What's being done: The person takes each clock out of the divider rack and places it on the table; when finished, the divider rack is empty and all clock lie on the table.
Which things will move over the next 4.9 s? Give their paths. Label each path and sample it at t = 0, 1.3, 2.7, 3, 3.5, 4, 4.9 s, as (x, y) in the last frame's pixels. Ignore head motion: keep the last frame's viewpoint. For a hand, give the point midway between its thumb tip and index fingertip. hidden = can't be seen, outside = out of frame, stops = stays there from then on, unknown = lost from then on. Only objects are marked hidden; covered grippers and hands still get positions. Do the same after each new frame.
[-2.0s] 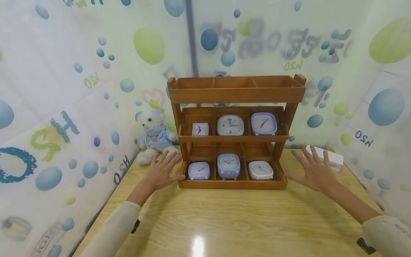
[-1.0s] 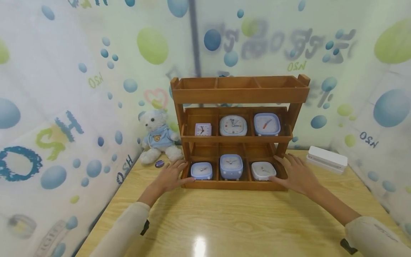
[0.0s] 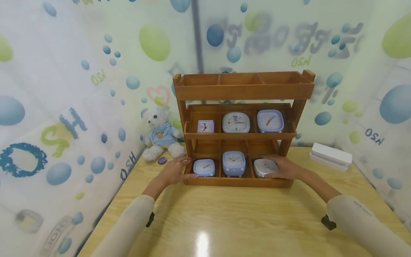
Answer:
white rounded alarm clock: (266, 168) (276, 165) (301, 163) stops
right hand: (260, 167) (267, 167) (293, 163) (292, 163) (290, 163) (279, 167) (245, 162)

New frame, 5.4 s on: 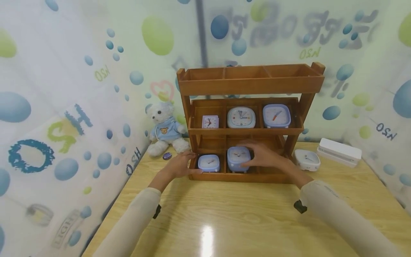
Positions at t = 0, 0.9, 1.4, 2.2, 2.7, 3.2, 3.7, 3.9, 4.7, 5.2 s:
large blue polka-dot alarm clock: (239, 159) (239, 159) (255, 157) (313, 156) (339, 158) (340, 162) stops
right hand: (235, 156) (231, 160) (247, 158) (303, 157) (328, 157) (330, 161) (327, 160) (327, 160) (310, 160) (280, 164)

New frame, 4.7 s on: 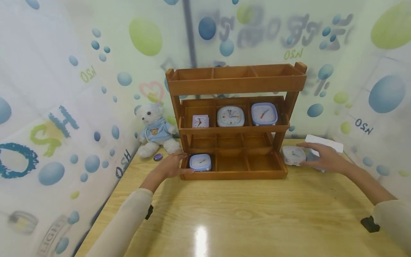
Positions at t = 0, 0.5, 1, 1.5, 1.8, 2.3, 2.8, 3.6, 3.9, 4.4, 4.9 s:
small blue rounded alarm clock: (200, 163) (200, 163) (200, 163) (200, 163) (200, 163) (200, 163) (199, 162) (201, 159) (209, 159) (231, 158) (262, 155)
right hand: (296, 156) (268, 161) (242, 160) (221, 157) (209, 158) (197, 161) (193, 163) (194, 159) (201, 159) (223, 159) (254, 156)

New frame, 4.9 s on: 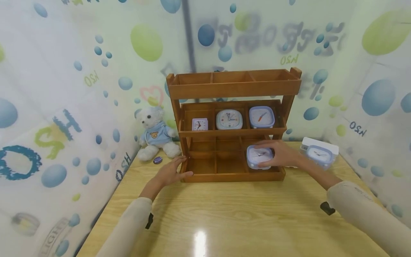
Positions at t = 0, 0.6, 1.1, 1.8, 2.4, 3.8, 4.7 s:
small blue rounded alarm clock: (260, 157) (291, 160) (303, 165) (299, 173) stops
right hand: (253, 158) (284, 161) (295, 168) (291, 176) (291, 173) (266, 120) (256, 119)

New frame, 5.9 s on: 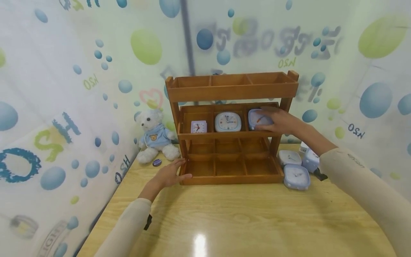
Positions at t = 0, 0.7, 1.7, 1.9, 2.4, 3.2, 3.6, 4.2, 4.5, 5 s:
blue alarm clock with red hands: (261, 119) (261, 119) (277, 129) (286, 134) (310, 149) (328, 177) (329, 186) (327, 185) (326, 185) (322, 185)
right hand: (254, 121) (253, 120) (270, 130) (279, 136) (304, 151) (322, 179) (323, 187) (321, 185) (321, 183) (309, 175)

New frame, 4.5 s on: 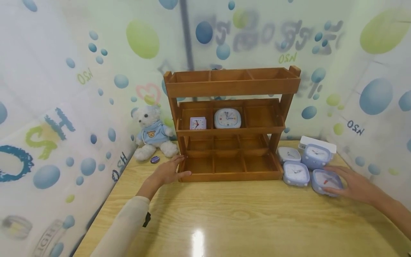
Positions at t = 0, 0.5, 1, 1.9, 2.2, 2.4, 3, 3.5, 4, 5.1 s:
right hand: (321, 180) (309, 172) (291, 157) (251, 130) (240, 121) (235, 119) (224, 118) stops

